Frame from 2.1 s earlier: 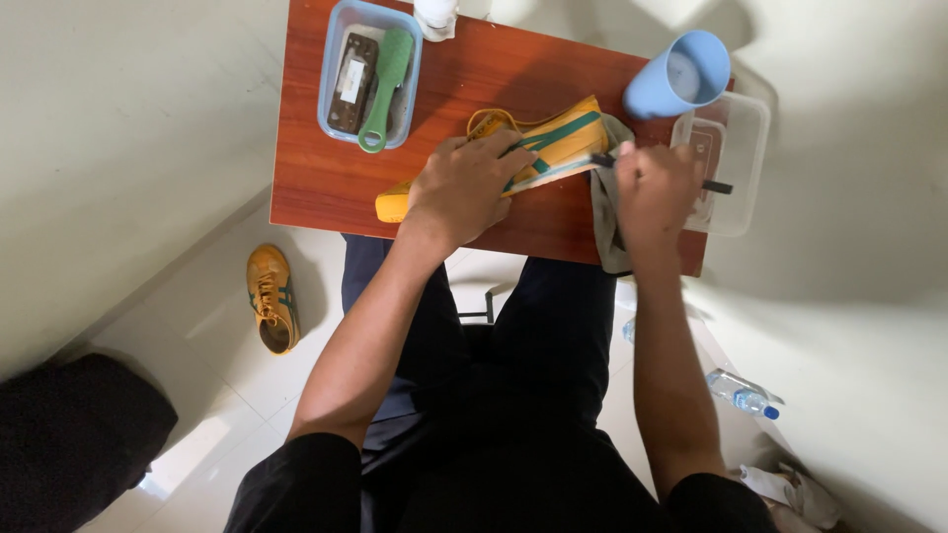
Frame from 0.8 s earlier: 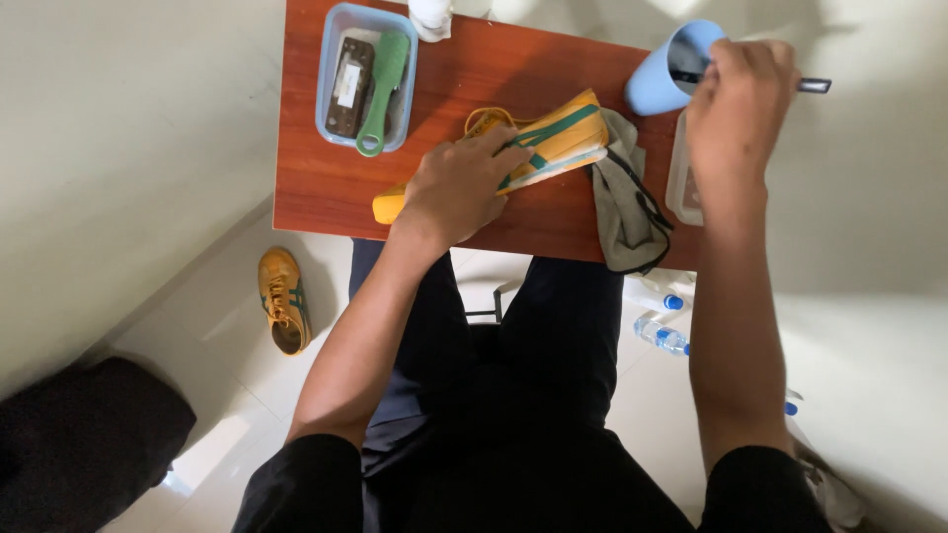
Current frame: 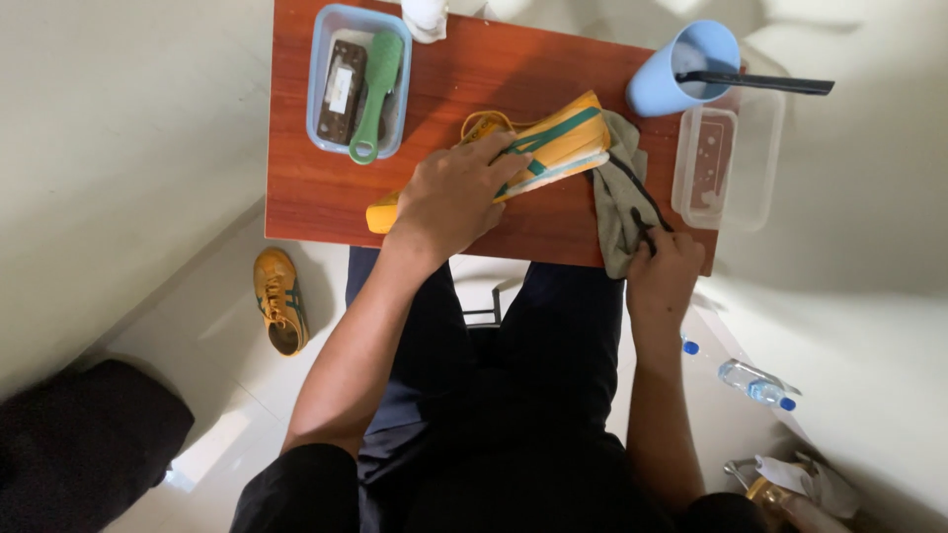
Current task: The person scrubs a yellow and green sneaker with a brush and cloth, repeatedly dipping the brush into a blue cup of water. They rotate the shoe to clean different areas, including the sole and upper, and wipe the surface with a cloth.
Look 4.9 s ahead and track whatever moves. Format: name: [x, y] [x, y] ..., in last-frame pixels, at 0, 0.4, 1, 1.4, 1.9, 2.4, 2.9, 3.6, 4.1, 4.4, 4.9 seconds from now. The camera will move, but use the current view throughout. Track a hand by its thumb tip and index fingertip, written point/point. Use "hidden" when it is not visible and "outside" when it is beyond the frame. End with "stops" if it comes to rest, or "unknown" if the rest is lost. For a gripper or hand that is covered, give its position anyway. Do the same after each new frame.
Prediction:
black toothbrush: [752, 81] [752, 81] [752, 81] [752, 81] [752, 81] [752, 81] [752, 81] [752, 81] [753, 74] [780, 97] [618, 173]
grey cloth with black trim: [624, 200] [610, 187] [617, 161] [618, 187] [606, 195] [589, 191] [588, 179] [588, 202] stops
left hand: [494, 210]/[520, 167] [494, 213]/[521, 173] [495, 206]/[522, 174] [497, 202]/[519, 174] [498, 204]/[516, 177] [499, 181]/[516, 167] [473, 187]/[507, 160] [472, 182]/[504, 162] [472, 187]/[508, 162] [473, 196]/[510, 157] [494, 217]/[515, 166]
right hand: [648, 241]/[651, 235] [635, 172]/[633, 161] [608, 174]/[601, 158] [575, 185]/[569, 165] [550, 191]/[543, 176] [518, 200]/[508, 186] [540, 207]/[540, 190] [758, 98]/[758, 86] [726, 60]/[736, 80] [804, 90]/[825, 129] [601, 165]/[651, 177]

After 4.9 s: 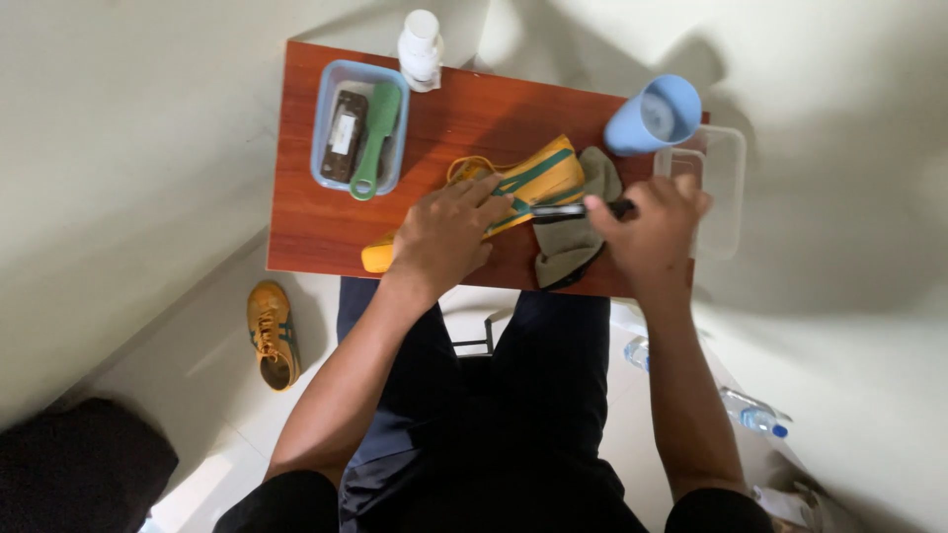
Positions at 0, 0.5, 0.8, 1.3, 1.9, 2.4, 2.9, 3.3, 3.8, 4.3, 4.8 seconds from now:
black toothbrush: [600, 209] [623, 210] [610, 213] [635, 203] [603, 207] [635, 200] [604, 206] [596, 206] [604, 207] [646, 197] [645, 202]
right hand: [585, 202]/[630, 212] [600, 201]/[648, 220] [576, 205]/[629, 215] [600, 191]/[648, 211] [553, 206]/[615, 202] [586, 184]/[649, 194] [564, 200]/[602, 206] [539, 203]/[581, 216] [559, 196]/[591, 213] [602, 184]/[627, 196] [609, 183]/[622, 205]

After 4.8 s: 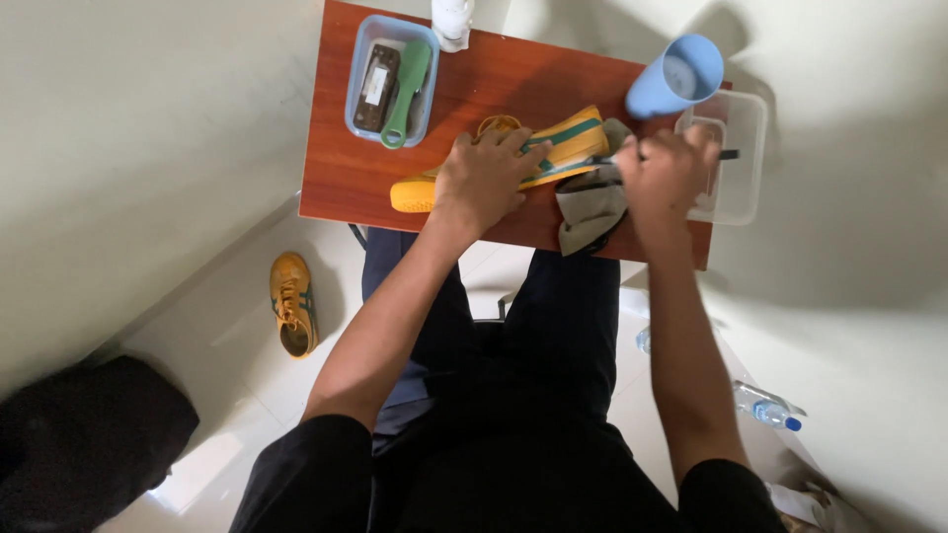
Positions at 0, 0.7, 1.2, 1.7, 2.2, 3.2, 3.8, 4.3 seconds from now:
black toothbrush: [664, 160] [660, 160] [627, 163] [619, 163] [647, 159] [634, 165] [659, 162] [630, 166]
right hand: [628, 143]/[641, 164] [634, 140]/[636, 167] [597, 148]/[602, 174] [585, 150]/[591, 173] [620, 138]/[623, 167] [602, 148]/[603, 172] [629, 138]/[633, 169] [590, 154]/[596, 172]

